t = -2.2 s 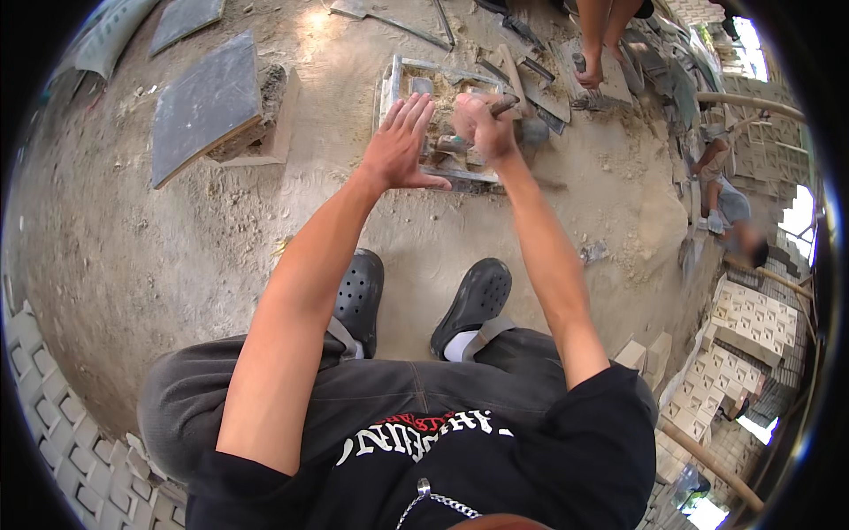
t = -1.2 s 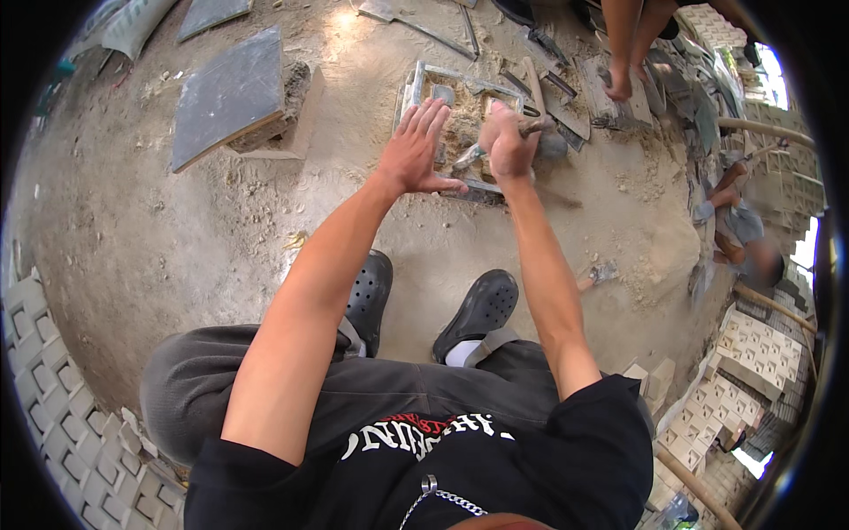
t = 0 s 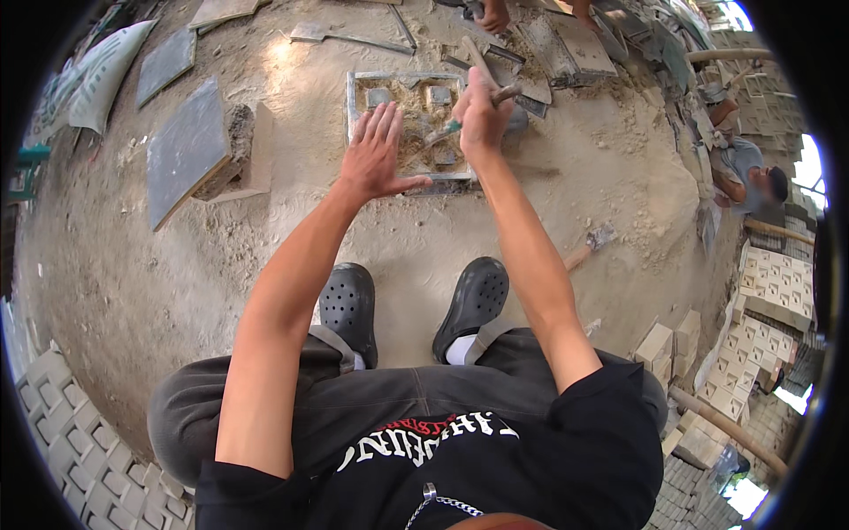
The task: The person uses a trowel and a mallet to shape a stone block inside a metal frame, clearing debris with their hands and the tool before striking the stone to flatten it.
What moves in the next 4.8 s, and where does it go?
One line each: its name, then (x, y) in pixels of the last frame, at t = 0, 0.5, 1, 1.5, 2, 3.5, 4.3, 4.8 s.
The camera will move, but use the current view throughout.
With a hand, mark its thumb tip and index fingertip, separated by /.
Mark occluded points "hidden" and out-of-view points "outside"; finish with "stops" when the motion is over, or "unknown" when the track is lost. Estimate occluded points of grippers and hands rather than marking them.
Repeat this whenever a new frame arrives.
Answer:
green-wrapped tamping tool with flat metal head: (467, 118) (469, 116) (466, 119) (477, 105) (505, 112) (471, 115) (476, 56) (436, 72)
left hand: (427, 183)/(397, 109) (436, 186)/(409, 114) (436, 187)/(404, 113) (439, 160)/(392, 100) (447, 167)/(432, 111) (448, 170)/(419, 110) (421, 140)/(379, 90) (422, 135)/(369, 89)
right hand: (476, 70)/(477, 99) (460, 80)/(469, 109) (472, 81)/(466, 108) (480, 65)/(480, 95) (529, 58)/(530, 98) (477, 73)/(481, 100) (498, 4)/(506, 35) (442, 33)/(451, 63)

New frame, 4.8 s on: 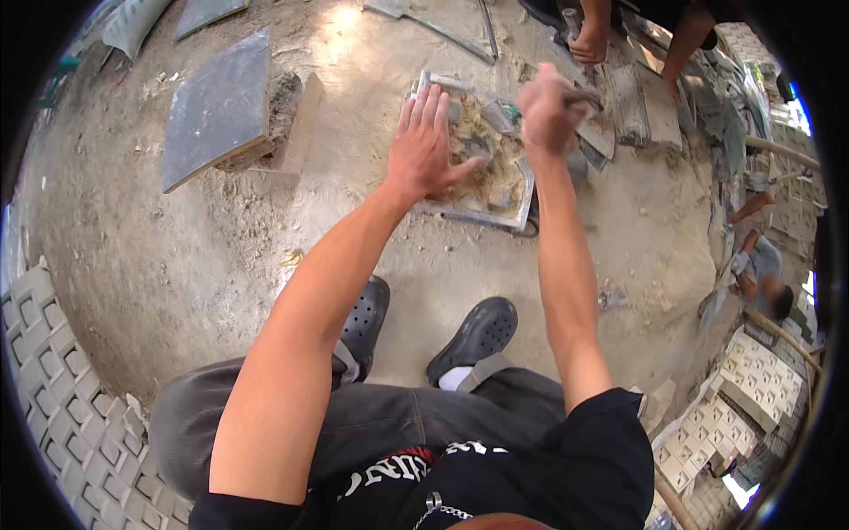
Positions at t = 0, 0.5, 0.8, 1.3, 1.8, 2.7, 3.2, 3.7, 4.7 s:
green-wrapped tamping tool with flat metal head: (525, 110) (524, 94) (516, 97) (525, 88) (514, 111) (501, 124) (477, 133) (480, 154) (525, 180)
left hand: (482, 164)/(440, 95) (470, 158)/(424, 95) (445, 226)/(468, 157) (458, 166)/(424, 84) (470, 182)/(441, 95) (403, 251)/(436, 198) (405, 192)/(420, 118) (418, 194)/(433, 109) (441, 218)/(462, 136)
right hand: (547, 70)/(545, 107) (551, 46)/(550, 76) (548, 56)/(528, 73) (562, 43)/(557, 66) (556, 80)/(535, 93) (531, 72)/(516, 111) (473, 99)/(489, 143) (478, 114)/(479, 153) (530, 133)/(516, 167)

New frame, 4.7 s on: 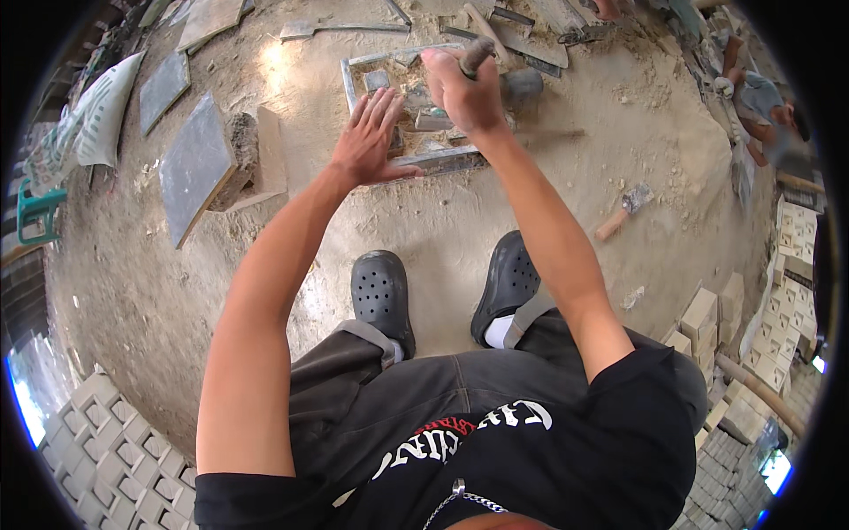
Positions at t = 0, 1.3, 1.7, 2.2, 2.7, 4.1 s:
green-wrapped tamping tool with flat metal head: (450, 95) (505, 123) (554, 85) (493, 99) (505, 102) (470, 75)
right hand: (428, 56)/(437, 90) (493, 104)/(508, 134) (592, 41)/(584, 81) (480, 53)/(503, 91) (513, 51)/(529, 88) (490, 27)/(509, 72)

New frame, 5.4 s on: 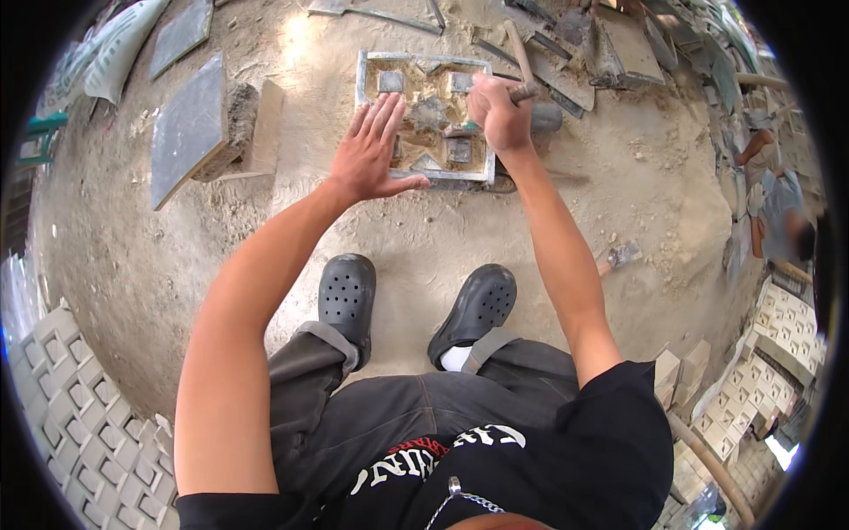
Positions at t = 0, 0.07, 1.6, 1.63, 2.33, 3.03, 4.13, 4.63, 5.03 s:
green-wrapped tamping tool with flat metal head: (483, 118) (488, 116) (507, 63) (505, 52) (438, 58) (439, 63) (399, 53) (399, 35) (387, 37)
right hand: (483, 73)/(495, 114) (490, 71)/(502, 113) outside/(547, 50) outside/(548, 41) (434, 18)/(439, 51) (427, 25)/(440, 56) (380, 19)/(388, 52) outside/(393, 28) (371, 6)/(391, 34)

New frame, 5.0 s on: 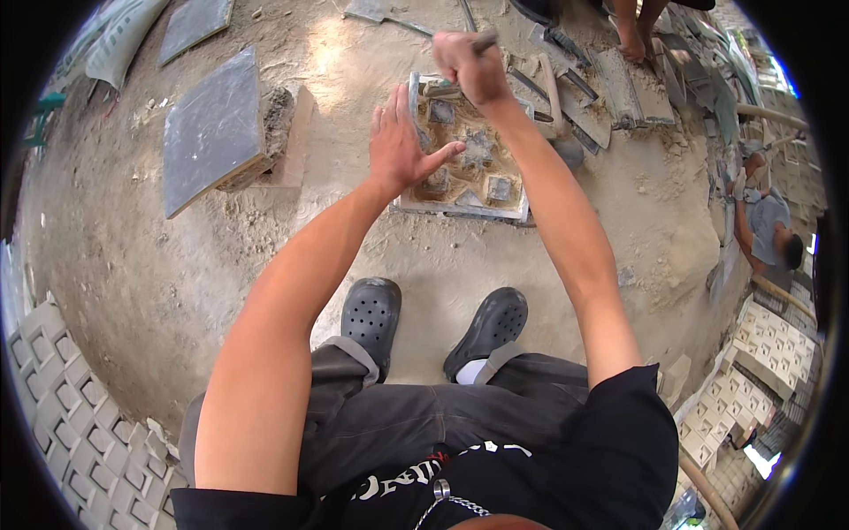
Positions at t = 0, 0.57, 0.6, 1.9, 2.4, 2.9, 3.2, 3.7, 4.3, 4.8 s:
green-wrapped tamping tool with flat metal head: (458, 70) (451, 79) (450, 84) (486, 97) (505, 100) (496, 98) (487, 104) (492, 130) (498, 150) (500, 144)
right hand: (448, 33)/(461, 67) (444, 38)/(459, 75) (438, 43)/(452, 80) (467, 68)/(477, 104) (521, 48)/(516, 86) (504, 46)/(485, 82) (506, 49)/(487, 83) (532, 62)/(509, 100) (550, 95)/(543, 147) (545, 91)/(548, 143)

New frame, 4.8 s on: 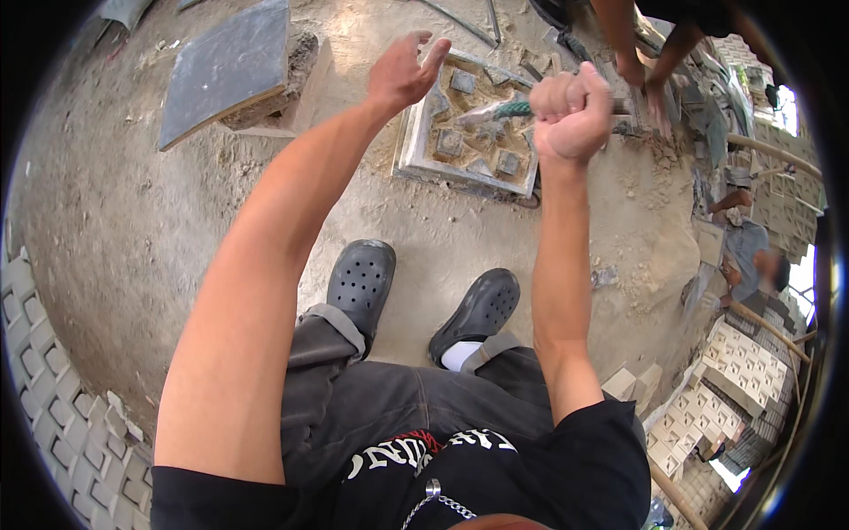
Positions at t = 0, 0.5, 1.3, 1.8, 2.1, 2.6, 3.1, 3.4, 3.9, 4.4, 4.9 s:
green-wrapped tamping tool with flat metal head: (531, 107) (534, 112) (528, 108) (510, 102) (492, 97) (500, 120) (513, 136) (578, 160) (593, 159) (559, 151) (532, 152)
left hand: (444, 43)/(425, 37) (443, 43)/(421, 40) (448, 42)/(429, 43) (441, 36)/(420, 40) (423, 28)/(404, 33) (428, 34)/(404, 37) (446, 43)/(423, 42) (463, 168)/(472, 104) (449, 175)/(461, 98) (452, 180)/(467, 99) (452, 183)/(465, 97)
right hand: (579, 67)/(575, 113) (571, 79)/(570, 120) (571, 58)/(550, 89) (544, 45)/(528, 82) (508, 52)/(511, 101) (548, 65)/(551, 118) (554, 93)/(556, 141) (637, 124)/(620, 168) (674, 118)/(639, 167) (611, 117)/(586, 167) (556, 103)/(545, 149)

